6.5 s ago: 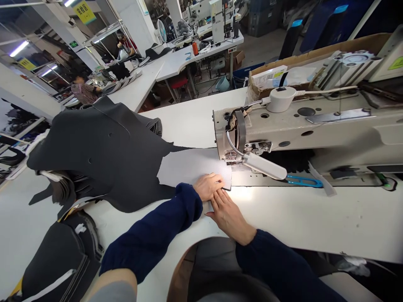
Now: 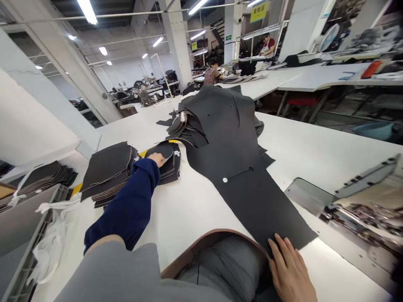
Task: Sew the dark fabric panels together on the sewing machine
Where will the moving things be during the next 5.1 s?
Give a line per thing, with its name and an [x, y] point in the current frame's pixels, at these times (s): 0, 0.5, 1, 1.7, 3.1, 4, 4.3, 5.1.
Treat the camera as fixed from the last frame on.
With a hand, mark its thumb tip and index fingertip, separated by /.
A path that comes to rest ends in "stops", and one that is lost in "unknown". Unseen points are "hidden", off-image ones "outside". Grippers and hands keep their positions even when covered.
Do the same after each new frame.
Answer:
large dark fabric panel: [232, 155] [223, 136] [225, 133] [226, 131] [230, 129] [233, 131] stops
small grey-backed fabric piece: [162, 153] [268, 197] [269, 197] [263, 188] [273, 179] [279, 192] [280, 189] [281, 181]
left hand: [166, 162]/[164, 162] [271, 237]/[263, 239] [312, 253]/[326, 240] [310, 233]/[304, 227] [325, 221]/[326, 217] [296, 233]/[314, 237] [301, 228]/[315, 232] [316, 225]/[311, 226]
right hand: [271, 258]/[268, 240] [287, 274]/[274, 248] [281, 274]/[274, 260] [285, 276]/[274, 263] [307, 254]/[291, 243] [271, 238]/[278, 230] [273, 235]/[282, 227] [289, 228]/[288, 218]

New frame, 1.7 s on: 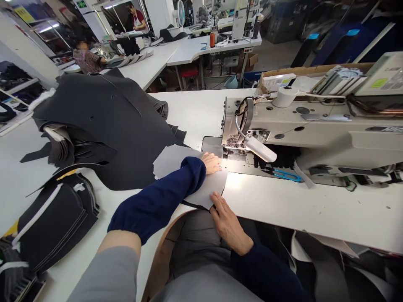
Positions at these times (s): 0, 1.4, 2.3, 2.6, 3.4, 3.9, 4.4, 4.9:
large dark fabric panel: [110, 126] [116, 120] [121, 122] [119, 120] [123, 119] [123, 120] [122, 120] [117, 123]
small grey-backed fabric piece: [183, 159] [186, 147] [195, 154] [193, 151] [192, 145] [193, 141] stops
left hand: [221, 169]/[217, 167] [223, 156]/[223, 152] [214, 175]/[223, 170] [215, 170]/[222, 167] [221, 161]/[221, 163] [223, 154]/[223, 154] [221, 154]/[222, 154] [195, 153]/[204, 150]
right hand: [217, 212]/[210, 209] [223, 185]/[214, 185] [203, 193]/[205, 183] [203, 189]/[206, 178] [210, 176]/[208, 169] [212, 166]/[209, 159] [219, 178]/[217, 171] [220, 176]/[216, 171]

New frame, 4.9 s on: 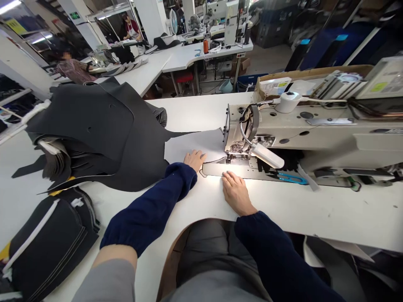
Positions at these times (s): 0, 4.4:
left hand: [197, 161]/[206, 156] [137, 182]/[141, 187]
right hand: [225, 183]/[220, 178] [219, 227]/[204, 220]

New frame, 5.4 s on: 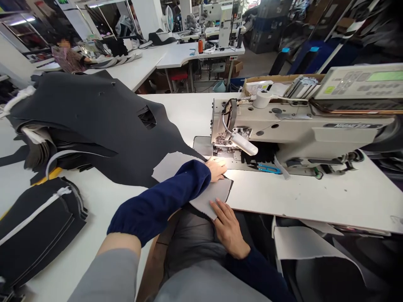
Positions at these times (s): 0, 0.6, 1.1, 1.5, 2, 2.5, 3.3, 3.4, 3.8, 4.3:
large dark fabric panel: [117, 126] [114, 122] [110, 117] [112, 116] [112, 116] [118, 116] stops
small grey-backed fabric piece: [198, 186] [177, 159] [173, 149] [172, 145] [179, 151] [183, 152] [185, 145] [185, 144] [184, 141] [183, 137]
left hand: [224, 177]/[221, 174] [216, 165]/[212, 164] [210, 151]/[208, 150] [210, 148]/[211, 148] [211, 176]/[214, 162] [203, 174]/[213, 169] [203, 167]/[211, 164] [203, 166]/[211, 163] [206, 160]/[212, 157] [211, 152]/[214, 151]
right hand: [219, 218]/[212, 221] [215, 206]/[209, 208] [217, 184]/[207, 186] [217, 180]/[207, 182] [216, 179]/[208, 180] [197, 190]/[198, 180] [193, 180]/[195, 172] [194, 178]/[195, 171] [198, 171]/[197, 166] [200, 165]/[199, 160]

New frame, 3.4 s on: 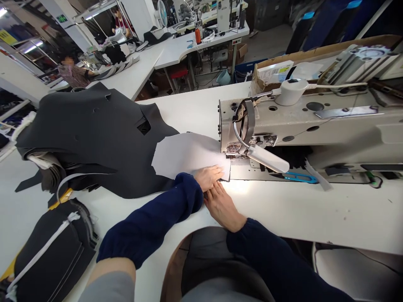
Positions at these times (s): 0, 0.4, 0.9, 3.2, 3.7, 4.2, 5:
large dark fabric panel: [107, 138] [107, 137] [107, 137] hidden outside stops
small grey-backed fabric piece: [189, 156] [188, 153] [187, 148] hidden hidden hidden hidden
large dark fabric panel: hidden hidden hidden hidden [151, 176] [68, 136] [88, 161]
left hand: [213, 180]/[223, 175] [216, 173]/[223, 168] [221, 162]/[224, 160] unknown
right hand: [204, 197]/[205, 187] [207, 188]/[206, 181] [210, 179]/[207, 172] unknown

